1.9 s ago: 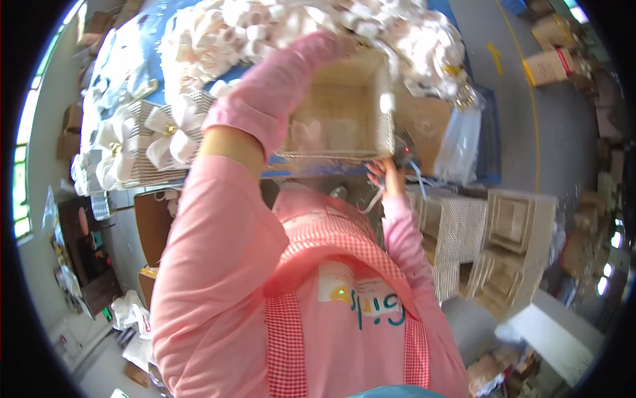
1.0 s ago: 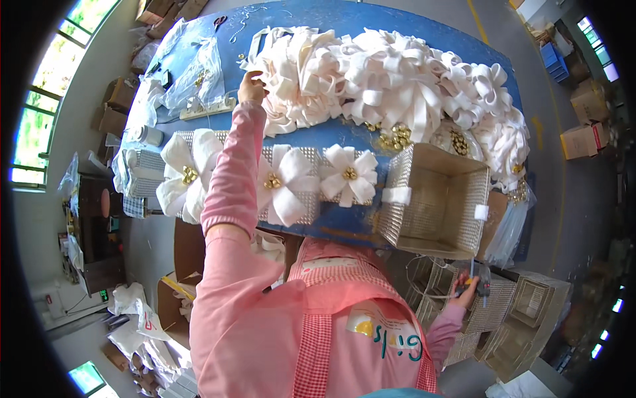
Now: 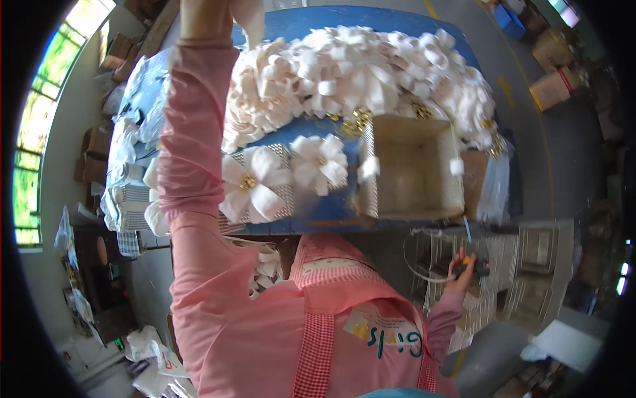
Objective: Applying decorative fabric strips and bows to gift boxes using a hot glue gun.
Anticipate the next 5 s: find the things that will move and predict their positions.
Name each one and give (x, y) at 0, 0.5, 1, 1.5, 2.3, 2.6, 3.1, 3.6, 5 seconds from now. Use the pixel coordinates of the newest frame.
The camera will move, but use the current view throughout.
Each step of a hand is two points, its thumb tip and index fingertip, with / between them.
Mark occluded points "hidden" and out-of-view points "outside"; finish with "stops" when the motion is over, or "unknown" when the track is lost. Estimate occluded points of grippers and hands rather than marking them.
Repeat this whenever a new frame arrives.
gray hot glue gun with yellow trigger: (473, 263) (503, 293) (498, 298) (474, 262) (442, 250) (462, 242) (462, 204) (461, 197) (448, 185)
white plush fabric strip: (248, 20) (517, 296) (457, 292) (441, 271) (410, 255) (393, 251) (393, 250) (410, 249) (421, 229)
left hand: outside (527, 305)/(538, 284) (417, 302)/(422, 294) (438, 273)/(443, 270) (411, 247)/(414, 245) (397, 261)/(404, 255) (391, 257)/(402, 253) (407, 256)/(411, 248) (417, 233)/(423, 219)
right hand: (479, 250)/(470, 247) (504, 296)/(498, 285) (492, 291)/(495, 292) (454, 275)/(461, 268) (427, 268)/(431, 260) (443, 249)/(446, 247) (451, 217)/(451, 215) (469, 202)/(464, 212) (455, 190)/(454, 197)

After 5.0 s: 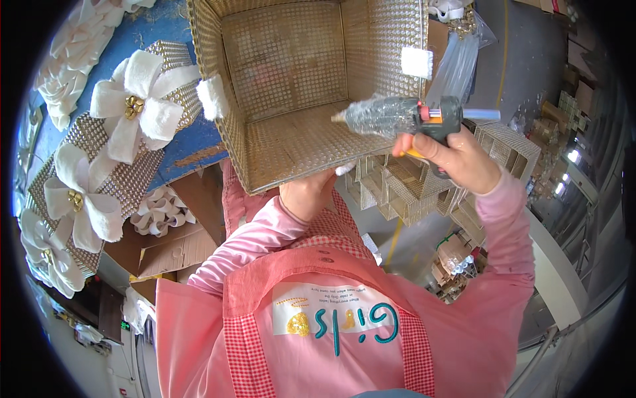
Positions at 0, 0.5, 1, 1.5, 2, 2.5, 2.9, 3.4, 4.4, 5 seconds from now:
gray hot glue gun with yellow trigger: (402, 119) (398, 139) (412, 134) (389, 132) (395, 124) (399, 128) (406, 142) (413, 176) (430, 62) (430, 67)
white plush fabric strip: (343, 170) (345, 173) (344, 175) (345, 176) (346, 177) (343, 177) (344, 173) (343, 162) (330, 151) (332, 169)
left hand: (336, 173)/(347, 155) (334, 175)/(345, 160) (334, 176)/(347, 158) (336, 174)/(349, 155) (335, 173)/(348, 155) (332, 173)/(346, 154) (329, 172)/(346, 152) (334, 169)/(340, 158) (340, 158)/(349, 145) (341, 158)/(347, 146)
right hand: (417, 140)/(409, 141) (420, 158)/(417, 152) (426, 158)/(427, 154) (410, 150)/(419, 155) (411, 142)/(417, 143) (420, 151)/(421, 149) (422, 170)/(423, 158) (417, 201)/(424, 182) (445, 69)/(440, 72) (358, 170)/(362, 167)

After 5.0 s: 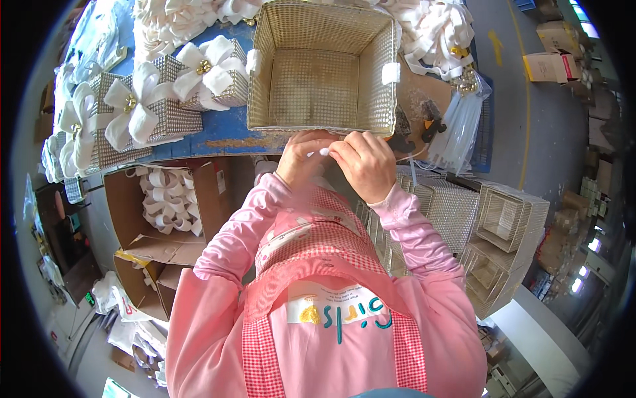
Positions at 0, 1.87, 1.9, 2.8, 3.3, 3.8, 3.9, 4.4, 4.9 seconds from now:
large gold beaded box: (323, 72) (324, 69) (323, 68) (327, 67) (328, 64) (323, 56) (318, 63) (319, 75) (327, 58)
white plush fabric strip: (322, 152) (322, 132) (322, 132) (327, 143) (322, 137) (310, 117) (315, 100) (342, 103) (338, 90)
left hand: (333, 154)/(340, 144) (334, 140)/(330, 136) (333, 140)/(329, 136) (331, 129)/(331, 116) (323, 130)/(325, 109) (322, 96)/(321, 91) (324, 63)/(318, 57) (334, 13)/(325, 12) (316, 21)/(311, 20)
right hand: (341, 153)/(344, 149) (334, 131)/(332, 124) (334, 131)/(333, 124) (388, 182)/(397, 179) (334, 168)/(336, 163) (308, 143)/(317, 139) (309, 145)/(319, 138) (323, 177)/(314, 171) (330, 171)/(313, 170)

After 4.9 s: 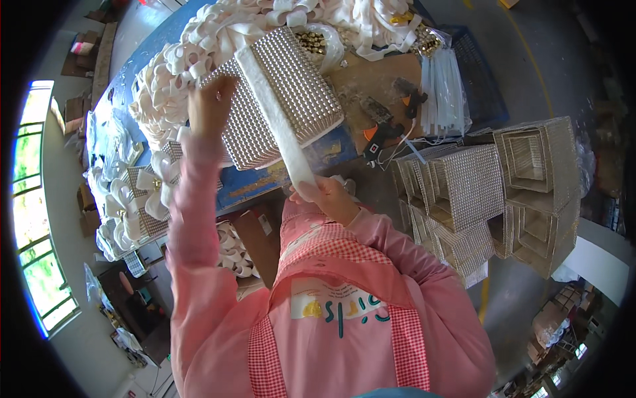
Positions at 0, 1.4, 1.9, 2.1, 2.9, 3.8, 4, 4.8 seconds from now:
white plush fabric strip: (277, 121) (258, 122) (258, 108) (257, 108) (260, 114) (265, 115) (262, 115) (264, 123)
clear plastic bag of gold bells: (317, 45) (306, 39) (311, 30) (312, 29) (316, 34) (306, 40) (310, 37) (311, 16)
left hand: (241, 80)/(241, 81) (282, 192)/(278, 185) (273, 176)/(274, 168) (273, 176)/(273, 167) (282, 186)/(282, 177) (294, 192)/(296, 184) (295, 193)/(297, 186) (291, 195)/(289, 204)
right hand: (307, 184)/(299, 188) (328, 25)/(329, 28) (331, 10)/(334, 9) (329, 11)/(334, 2) (399, 145)/(399, 144) (333, 47)/(332, 45) (335, 29)/(338, 25) outside

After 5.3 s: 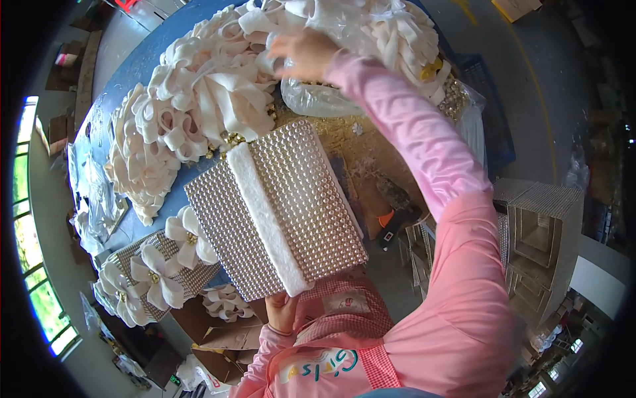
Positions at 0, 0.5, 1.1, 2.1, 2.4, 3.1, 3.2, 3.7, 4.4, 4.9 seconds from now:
gray hot glue gun with yellow trigger: (436, 169) (436, 169) (436, 169) (436, 169) (436, 169) (432, 155) (440, 153) (486, 244) outside (281, 307)
white plush fabric strip: (266, 219) (273, 214) (271, 211) (294, 262) (278, 289) (228, 392) outside outside hidden hidden
clear plastic bag of gold bells: (320, 92) (320, 84) (338, 82) stops
left hand: (305, 289)/(305, 282) (307, 289)/(307, 283) (303, 283)/(302, 288) (328, 311)/(333, 300) (303, 330)/(310, 318) outside/(232, 384) outside/(207, 391) outside unknown
right hand: (290, 72)/(283, 53) (303, 54)/(297, 41) (367, 120)/(357, 116) (395, 196)/(400, 197) (391, 201)/(392, 205) (428, 166)/(436, 164) (432, 165)/(439, 166) (469, 246)/(465, 228) outside (310, 364)/(347, 336)

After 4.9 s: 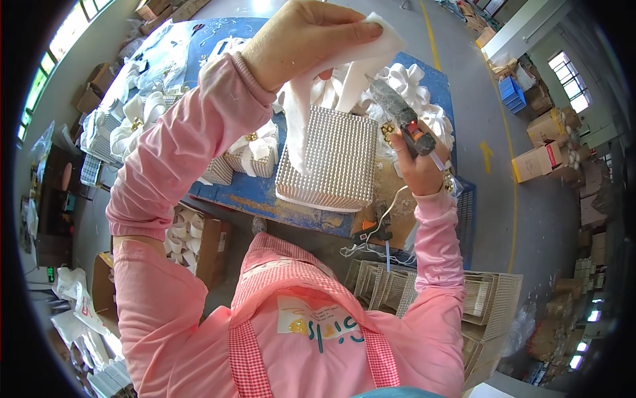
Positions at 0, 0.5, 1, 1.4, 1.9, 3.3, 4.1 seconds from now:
gray hot glue gun with yellow trigger: (399, 113) (384, 118) (387, 118) (377, 121) (370, 124) (378, 180) (381, 182)
white plush fabric strip: (363, 48) (365, 49) (364, 50) (361, 54) (354, 54) (335, 199) (329, 179)
left hand: (373, 33)/(375, 36) (377, 33)/(377, 36) (386, 20)/(386, 34) (385, 20)/(387, 36) (374, 22)/(387, 38) (322, 264)/(326, 266) (317, 246)/(312, 246)
right hand: (397, 135)/(411, 135) (383, 134)/(393, 133) (385, 134)/(395, 135) (375, 133)/(384, 134) (367, 131)/(379, 136) (372, 188)/(380, 187) (375, 190)/(382, 189)

